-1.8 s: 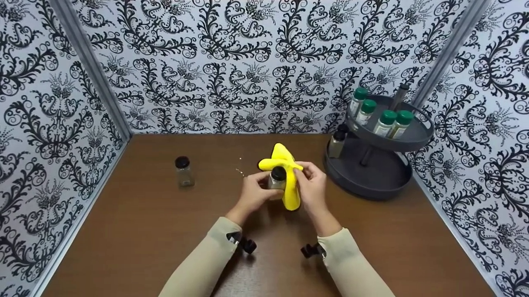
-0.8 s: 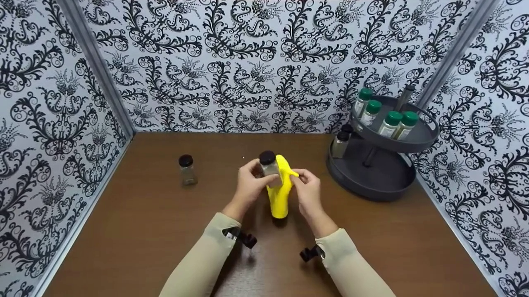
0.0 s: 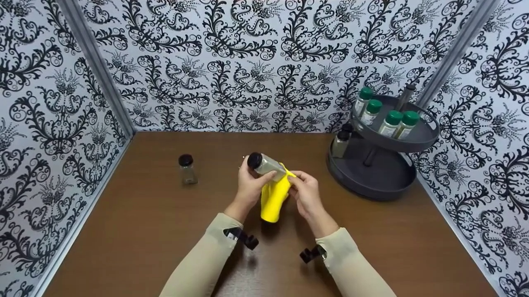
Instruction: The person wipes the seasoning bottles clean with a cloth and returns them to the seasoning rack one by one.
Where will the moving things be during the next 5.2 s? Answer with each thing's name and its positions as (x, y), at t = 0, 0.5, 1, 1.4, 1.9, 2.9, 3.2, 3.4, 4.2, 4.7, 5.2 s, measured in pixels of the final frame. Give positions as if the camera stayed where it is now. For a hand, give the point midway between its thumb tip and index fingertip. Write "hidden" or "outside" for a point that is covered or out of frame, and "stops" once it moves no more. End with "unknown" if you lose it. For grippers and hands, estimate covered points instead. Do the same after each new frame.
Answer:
yellow cleaning cloth: (275, 193) (284, 185) (275, 196) (282, 188) (277, 190) (275, 190) (272, 200) (277, 195) (274, 191) stops
right hand: (289, 178) (299, 171) (288, 178) (297, 172) (291, 175) (290, 175) (286, 179) (290, 176) (291, 175) stops

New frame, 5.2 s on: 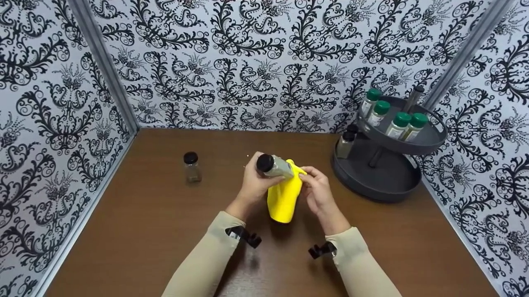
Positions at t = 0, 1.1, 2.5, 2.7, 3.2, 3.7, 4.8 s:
black-capped seasoning bottle: (274, 167) (262, 162) (296, 172) (313, 169) (338, 157) (352, 154) (357, 162)
yellow cleaning cloth: (284, 193) (301, 198) (308, 195) stops
left hand: (281, 169) (266, 163) (302, 176) (318, 173) (342, 161) (356, 157) (357, 165)
right hand: (300, 175) (321, 189) (351, 178) (353, 179) stops

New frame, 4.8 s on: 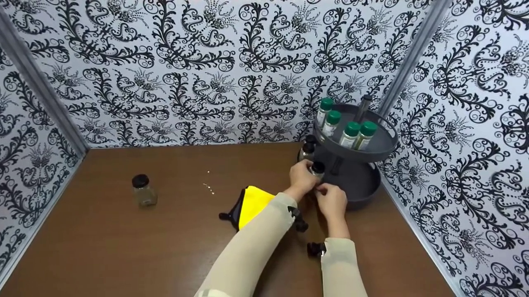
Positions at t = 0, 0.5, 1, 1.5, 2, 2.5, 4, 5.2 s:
yellow cleaning cloth: (255, 208) (255, 208) (255, 208) (255, 208) (255, 208) (255, 208) (250, 221) (241, 200)
black-capped seasoning bottle: (144, 190) (144, 190) (144, 190) (144, 190) (144, 190) hidden (145, 190) (220, 192)
left hand: (318, 174) (317, 171) (304, 178) (257, 184) (216, 183) (171, 173) (153, 193) (226, 196)
right hand: (318, 192) (317, 192) (318, 191) (318, 191) (314, 183) (293, 198) (279, 202) (266, 187)

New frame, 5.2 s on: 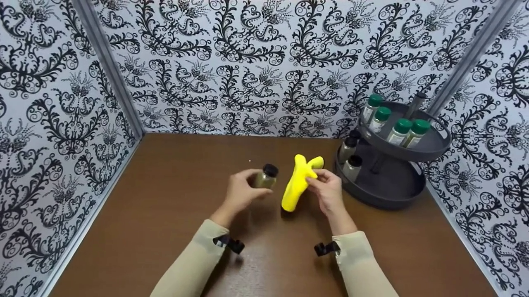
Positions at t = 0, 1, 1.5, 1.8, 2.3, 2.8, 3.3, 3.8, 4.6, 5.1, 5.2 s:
yellow cleaning cloth: (298, 181) (290, 182) (284, 186) (283, 187) (288, 193) (284, 191) (285, 200) (283, 196) (284, 202) (280, 201) (277, 200)
black-capped seasoning bottle: (265, 178) (274, 192) (270, 186) (265, 185) (273, 193) (268, 183) (274, 194) (271, 184) (272, 193) (272, 187) (271, 186)
left hand: (270, 183) (278, 199) (274, 190) (271, 190) (277, 200) (274, 189) (276, 202) (276, 190) (274, 200) (276, 194) (275, 192)
right hand: (309, 178) (290, 186) (290, 187) (286, 189) (290, 186) (289, 186) (289, 187) (291, 185) (286, 188) (290, 184) (289, 183)

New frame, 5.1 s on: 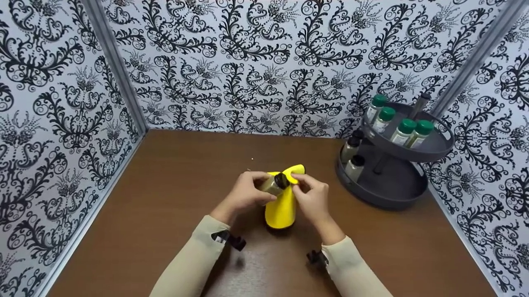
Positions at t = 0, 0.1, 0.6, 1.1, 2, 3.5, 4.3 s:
yellow cleaning cloth: (283, 199) (281, 197) (287, 186) (270, 203) (281, 200) (270, 207) (291, 192)
left hand: (279, 192) (278, 190) (282, 188) (278, 177) (283, 182) (278, 176) (289, 189)
right hand: (293, 182) (292, 181) (292, 182) (282, 187) (289, 183) (283, 189) (301, 177)

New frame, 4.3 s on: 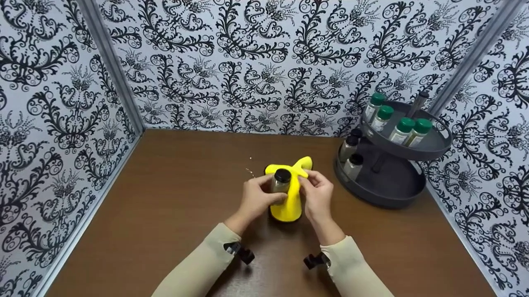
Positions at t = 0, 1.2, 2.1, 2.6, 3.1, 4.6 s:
yellow cleaning cloth: (290, 191) (274, 208) (289, 195) (290, 191) (278, 203) (286, 197)
left hand: (287, 188) (282, 179) (287, 187) (287, 191) (283, 182) (285, 184)
right hand: (299, 176) (284, 186) (297, 177) (295, 177) (287, 183) (292, 179)

